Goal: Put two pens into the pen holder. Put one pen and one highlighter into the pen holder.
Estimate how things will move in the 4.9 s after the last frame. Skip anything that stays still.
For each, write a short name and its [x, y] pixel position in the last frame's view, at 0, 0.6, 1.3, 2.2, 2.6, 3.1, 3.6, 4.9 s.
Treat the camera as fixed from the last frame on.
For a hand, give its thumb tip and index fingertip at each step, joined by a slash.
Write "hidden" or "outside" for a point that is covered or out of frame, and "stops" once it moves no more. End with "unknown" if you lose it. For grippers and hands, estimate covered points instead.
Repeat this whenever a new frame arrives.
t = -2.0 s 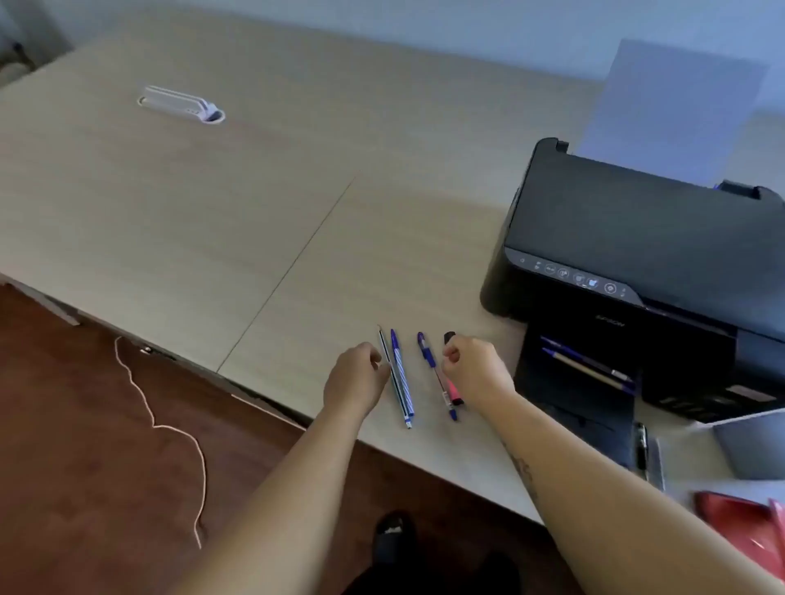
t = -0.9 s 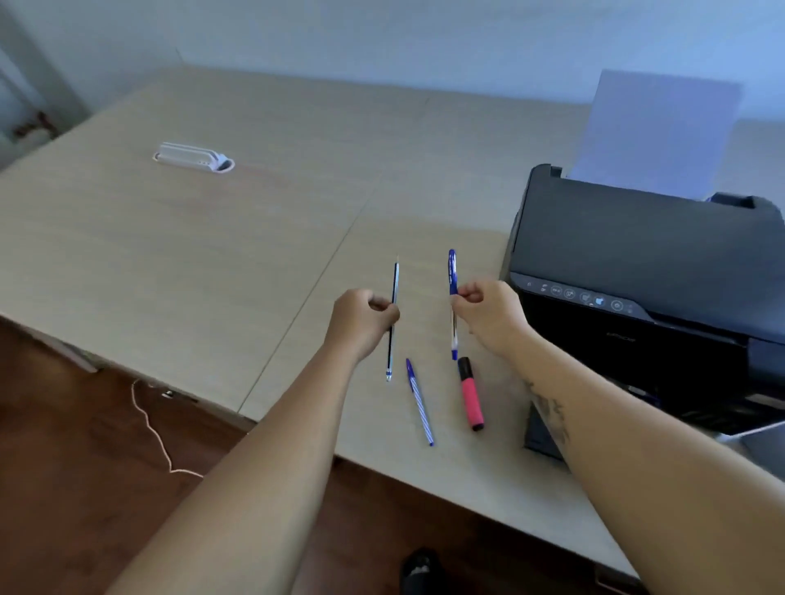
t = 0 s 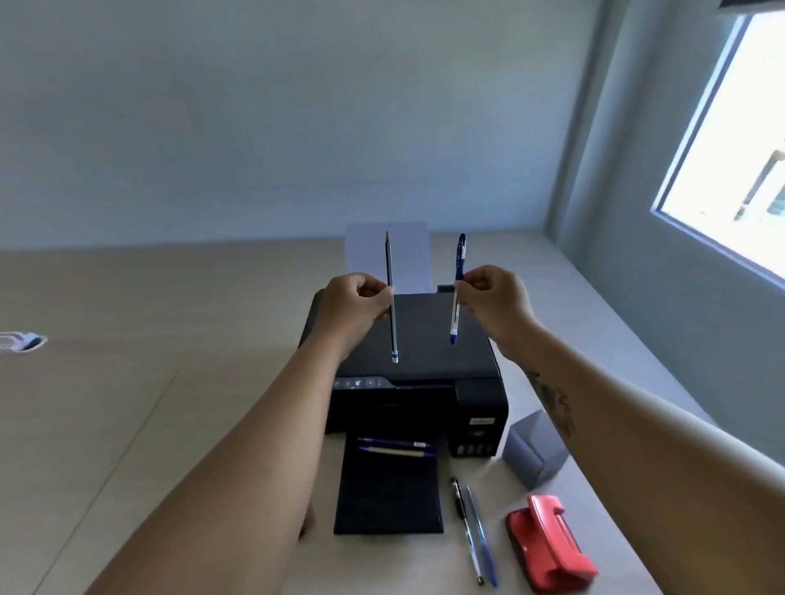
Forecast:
dark striped pencil: [391, 297] [544, 365] [553, 417] hidden hidden hidden hidden hidden
blue and clear gel pen: [457, 288] [595, 369] [544, 422] stops
blue striped ballpoint pen: [241, 527] [241, 527] [241, 527] [241, 527] [241, 527] [243, 528] [231, 526] [495, 352]
pink highlighter with black cap: [291, 497] [291, 497] [291, 497] [291, 497] [291, 497] [292, 503] [273, 440] [554, 356]
left hand: [390, 289]/[389, 297] [548, 364]/[540, 367] [560, 384]/[558, 390] [265, 339]/[262, 348] [225, 466]/[222, 472] [247, 527]/[241, 536] [229, 526]/[214, 530] [501, 360]/[494, 356]
right hand: [457, 286]/[457, 287] [596, 368]/[599, 367] [597, 396]/[597, 396] [322, 337]/[318, 341] [284, 441]/[286, 441] [285, 507]/[298, 501] [271, 445]/[276, 448] [549, 369]/[556, 354]

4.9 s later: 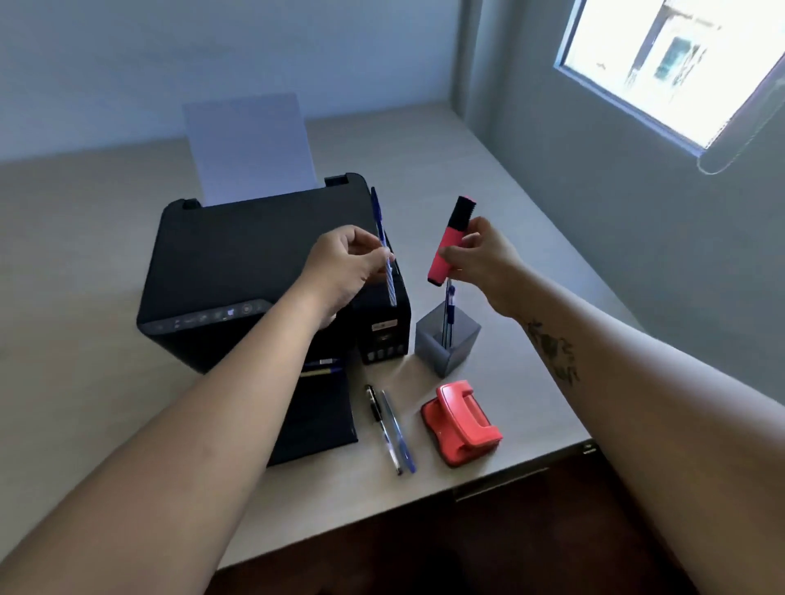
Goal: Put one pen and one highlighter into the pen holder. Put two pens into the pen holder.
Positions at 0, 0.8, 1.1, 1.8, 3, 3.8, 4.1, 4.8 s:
blue striped ballpoint pen: [384, 247] [446, 319] stops
pink highlighter with black cap: [450, 240] [465, 329] [469, 325] hidden [464, 330] stops
blue pen with white label: [319, 363] [319, 363] [319, 363] [319, 363] [304, 392] [314, 340] [404, 277] [437, 310]
tan pen with blue cap: [316, 372] [316, 372] [316, 372] [316, 372] [309, 393] [387, 364] [453, 306] [442, 317]
left hand: [389, 254]/[380, 252] [441, 318]/[437, 319] [411, 343]/[411, 345] [299, 396]/[301, 376] [309, 396]/[299, 394] [326, 334]/[321, 330] [411, 276]/[397, 274] [436, 308]/[432, 308]
right hand: [445, 255]/[452, 238] [465, 313]/[469, 305] [441, 336]/[469, 308] [422, 356]/[446, 303] [331, 372]/[340, 348] [406, 343]/[402, 341] [479, 284]/[476, 282] [467, 295]/[464, 287]

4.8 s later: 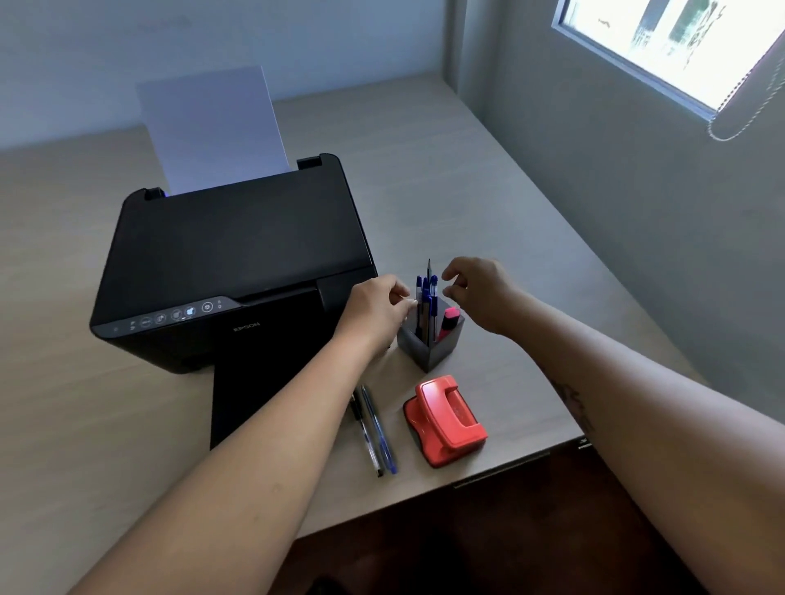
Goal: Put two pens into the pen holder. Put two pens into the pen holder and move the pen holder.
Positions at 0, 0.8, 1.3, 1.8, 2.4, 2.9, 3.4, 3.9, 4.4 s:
black and clear gel pen: [367, 433] [367, 433] [362, 421] [355, 429] [363, 413] [394, 303] [422, 303] stops
translucent light blue pen: [380, 429] [380, 429] [381, 424] [394, 417] [399, 380] [449, 281] [441, 308] [428, 328] [421, 326]
left hand: [413, 300]/[409, 300] [359, 444]/[361, 456] [366, 448]/[361, 457] [359, 451]/[348, 459] [358, 439]/[360, 450] [402, 338]/[396, 337] [428, 319]/[423, 316] [422, 331]/[418, 327] [418, 360]/[409, 349]
right hand: [447, 285]/[445, 277] [398, 421]/[390, 426] [387, 434]/[387, 429] [388, 431]/[394, 423] [380, 400]/[382, 407] [439, 300]/[437, 290] [443, 308]/[446, 313] [449, 315]/[450, 308] [436, 382]/[455, 381]

